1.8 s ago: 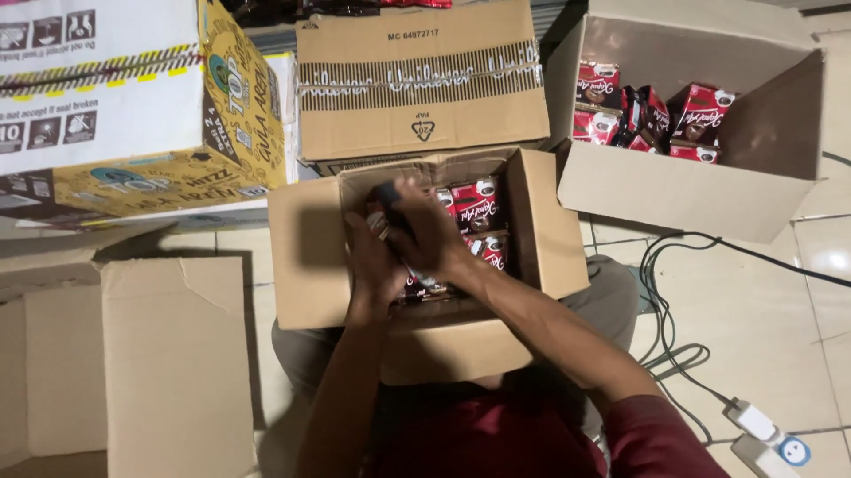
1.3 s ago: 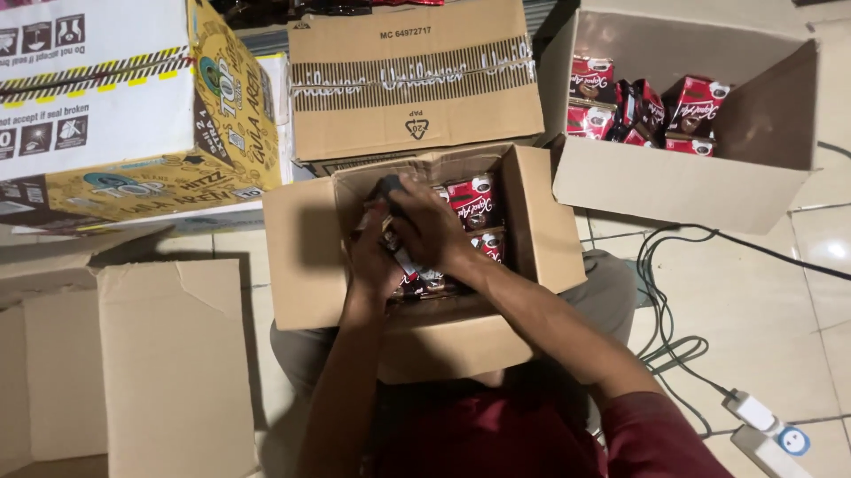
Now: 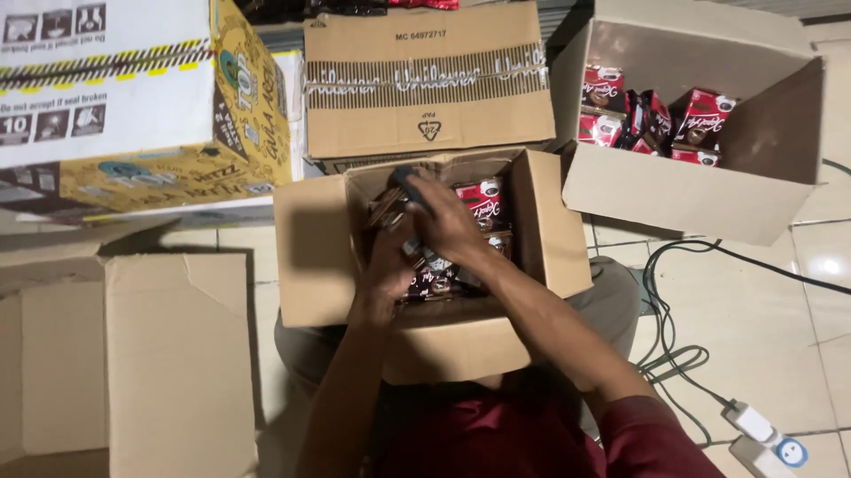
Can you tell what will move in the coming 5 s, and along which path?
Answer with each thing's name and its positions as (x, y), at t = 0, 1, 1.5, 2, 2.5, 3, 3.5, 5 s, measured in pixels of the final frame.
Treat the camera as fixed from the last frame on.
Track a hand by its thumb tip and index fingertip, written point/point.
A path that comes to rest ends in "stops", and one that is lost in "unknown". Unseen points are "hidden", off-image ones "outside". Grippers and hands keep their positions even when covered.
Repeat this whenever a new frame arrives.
dark grey cloth: (407, 183) (472, 169) (381, 211) (387, 201) (410, 229) (380, 216) (372, 220) (443, 221)
strip of red coffee sachets: (394, 220) (415, 223) (396, 197) (398, 234) (397, 219) (397, 205) (397, 204) (408, 234)
left hand: (404, 203)/(415, 215) (381, 206)/(390, 209) (344, 205)/(383, 202) (364, 199)/(396, 212) (388, 210)/(407, 215) (343, 204)/(384, 209) (340, 214)/(383, 200) (375, 201)/(390, 209)
right hand: (410, 209)/(404, 178) (460, 187)/(473, 154) (398, 247)/(390, 207) (400, 239)/(391, 211) (405, 226)/(406, 221) (385, 245)/(376, 221) (388, 262)/(374, 239) (425, 242)/(429, 203)

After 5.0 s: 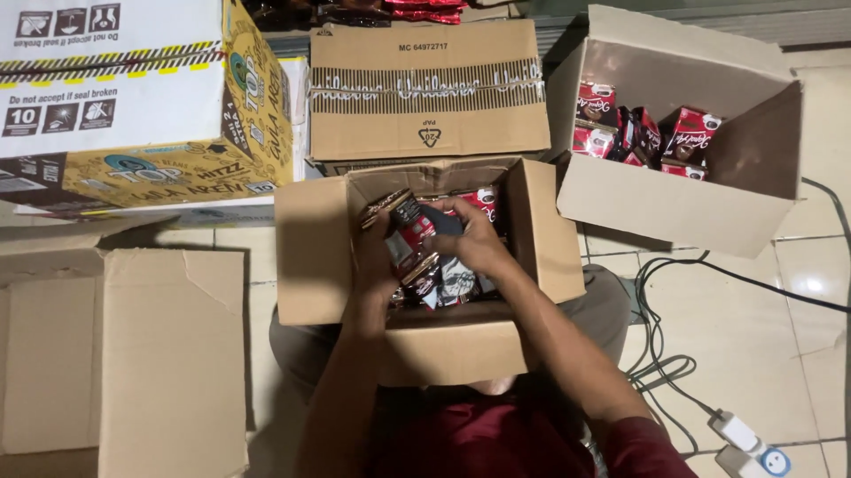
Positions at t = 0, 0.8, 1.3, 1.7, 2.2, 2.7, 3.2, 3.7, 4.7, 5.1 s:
dark grey cloth: (443, 224) (467, 175) (439, 170) (466, 176) (404, 212) (420, 193) (422, 192) (400, 190) (418, 192) (402, 199)
strip of red coffee sachets: (407, 236) (411, 224) (411, 220) (409, 217) (388, 201) (395, 205) (395, 206) (396, 217) (389, 200) (385, 188)
left hand: (376, 203)/(389, 212) (468, 301)/(472, 269) (409, 224)/(433, 223) (408, 217)/(427, 223) (370, 203)/(410, 203) (371, 210)/(410, 213) (378, 229)/(416, 218) (414, 251)/(405, 244) (404, 232)/(377, 214) (404, 224)/(400, 212)
right hand: (424, 244)/(430, 206) (425, 205)/(457, 143) (414, 192)/(428, 150) (450, 198)/(459, 162) (417, 249)/(409, 213) (422, 232)/(421, 198) (416, 231)/(418, 199) (402, 218)/(400, 192) (414, 224)/(417, 193) (406, 237)/(404, 212)

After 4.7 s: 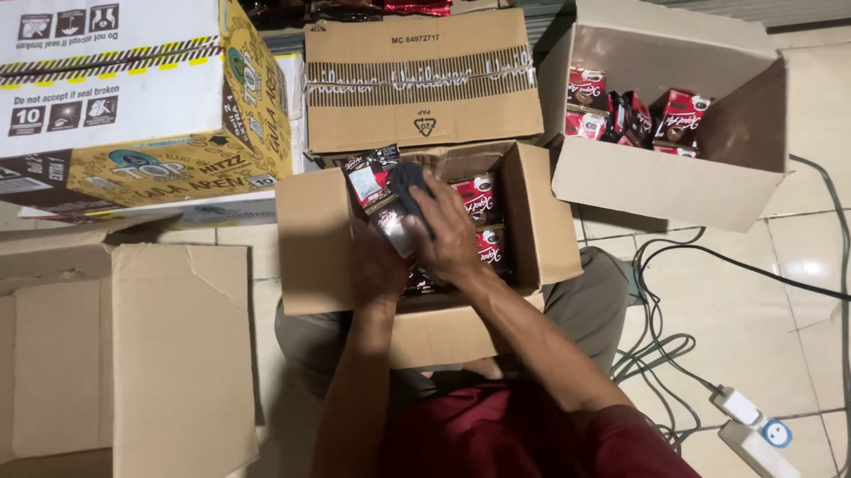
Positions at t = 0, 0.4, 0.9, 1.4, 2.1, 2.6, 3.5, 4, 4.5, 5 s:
dark grey cloth: (408, 189) (393, 197) (463, 231) (489, 218) (396, 221) (387, 219) (384, 220) (408, 185) (360, 223) (437, 222)
strip of red coffee sachets: (380, 199) (376, 186) (413, 231) (434, 235) (390, 203) (384, 203) (385, 207) (406, 234) (390, 203) (398, 237)
left hand: (396, 230)/(369, 214) (396, 221)/(391, 210) (408, 234)/(419, 232) (435, 254)/(432, 234) (360, 213)/(393, 213) (359, 210)/(396, 213) (313, 244)/(368, 202) (410, 239)/(404, 234) (339, 227)/(387, 220) (356, 219)/(373, 212)
right hand: (406, 220)/(407, 189) (398, 233)/(395, 209) (449, 267)/(458, 215) (463, 253)/(482, 199) (408, 273)/(399, 229) (393, 255)/(385, 231) (406, 251)/(393, 228) (415, 211)/(411, 188) (382, 248)/(371, 229) (415, 246)/(426, 204)

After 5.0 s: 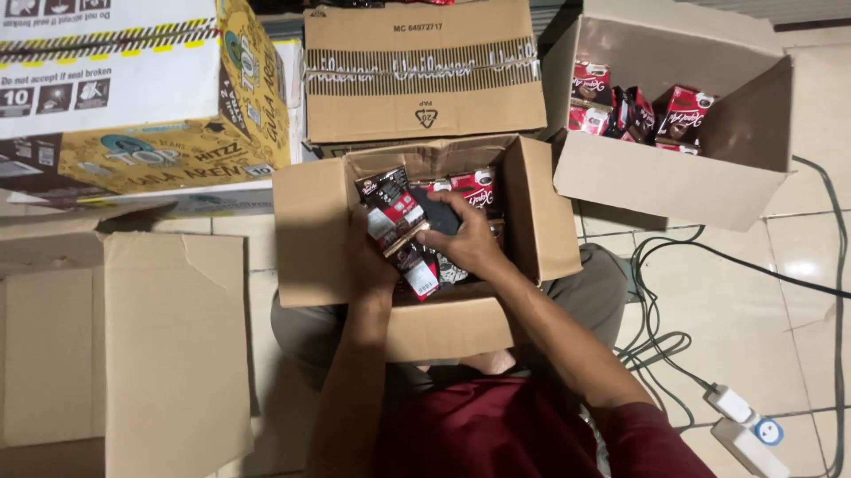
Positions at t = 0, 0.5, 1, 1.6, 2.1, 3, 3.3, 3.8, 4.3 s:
dark grey cloth: (437, 214) (419, 194) (365, 222) (357, 215) (382, 206) (383, 193) (420, 194) (386, 215) (434, 213)
strip of red coffee sachets: (398, 228) (396, 218) (393, 203) (390, 197) (374, 218) (385, 214) (398, 217) (391, 192) (400, 217)
left hand: (355, 209)/(372, 202) (400, 202)/(418, 211) (329, 222)/(370, 216) (321, 220)/(372, 210) (311, 221)/(365, 200) (356, 200)/(374, 198) (408, 205)/(404, 208) (402, 229)/(400, 215) (376, 209)/(386, 209)
right hand: (414, 238)/(426, 196) (419, 226)/(416, 198) (375, 272)/(364, 239) (359, 246)/(355, 225) (376, 241)/(375, 213) (390, 234)/(380, 205) (422, 207)/(420, 186) (403, 254)/(390, 241) (452, 235)/(438, 202)

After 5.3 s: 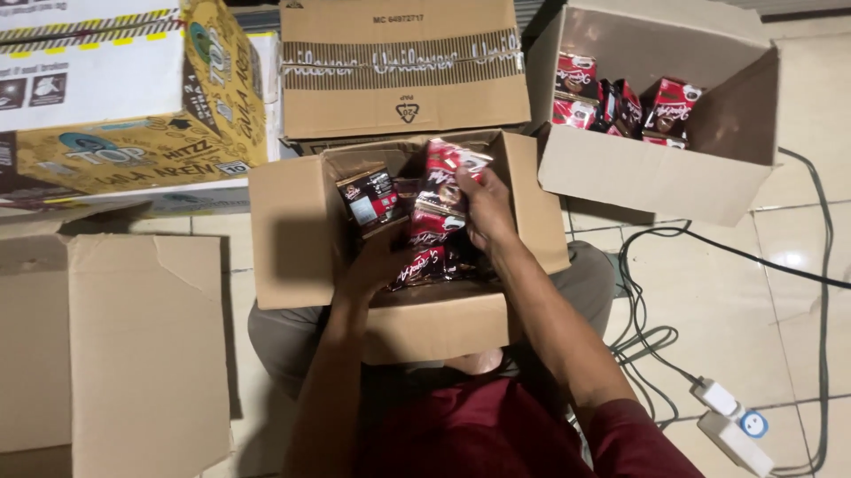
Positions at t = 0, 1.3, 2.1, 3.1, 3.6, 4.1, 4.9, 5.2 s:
strip of red coffee sachets: (436, 199) (413, 209) (420, 195) (410, 207) (413, 211) (413, 192) (418, 205) (401, 221)
left hand: (417, 259)/(422, 234) (424, 239)/(415, 228) (418, 233)/(409, 222) (401, 219)/(383, 199) (431, 239)/(414, 218) (429, 240)/(406, 228) (386, 215)/(386, 213) (369, 211)/(368, 187)
right hand: (463, 169)/(463, 168) (428, 214)/(432, 193) (427, 210)/(428, 189) (415, 242)/(405, 205) (424, 209)/(429, 181) (424, 202)/(427, 172) (431, 220)/(431, 192) (415, 249)/(412, 234)

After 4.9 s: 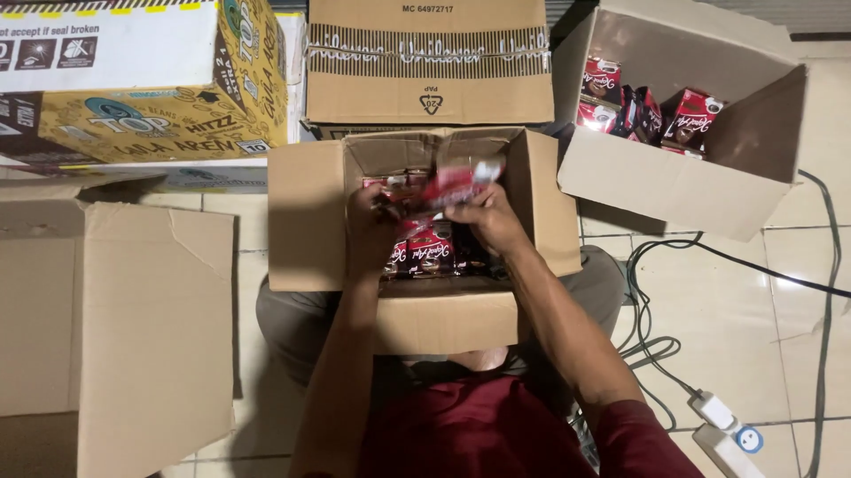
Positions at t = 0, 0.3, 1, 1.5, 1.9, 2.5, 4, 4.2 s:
strip of red coffee sachets: (432, 197) (415, 211) (420, 201) (435, 189) (412, 194) (443, 188) (427, 210) (422, 207)
left hand: (400, 205)/(400, 203) (384, 199)/(384, 176) (412, 219)/(388, 177) (439, 209)/(415, 195) (405, 197)/(386, 176) (396, 204)/(398, 215) (425, 202)/(374, 174) (421, 199)/(362, 175)
right hand: (444, 213)/(446, 185) (427, 241)/(425, 225) (426, 220)/(430, 187) (440, 186)/(445, 170) (424, 220)/(428, 180) (446, 185)/(448, 174) (432, 220)/(441, 182) (433, 220)/(435, 187)

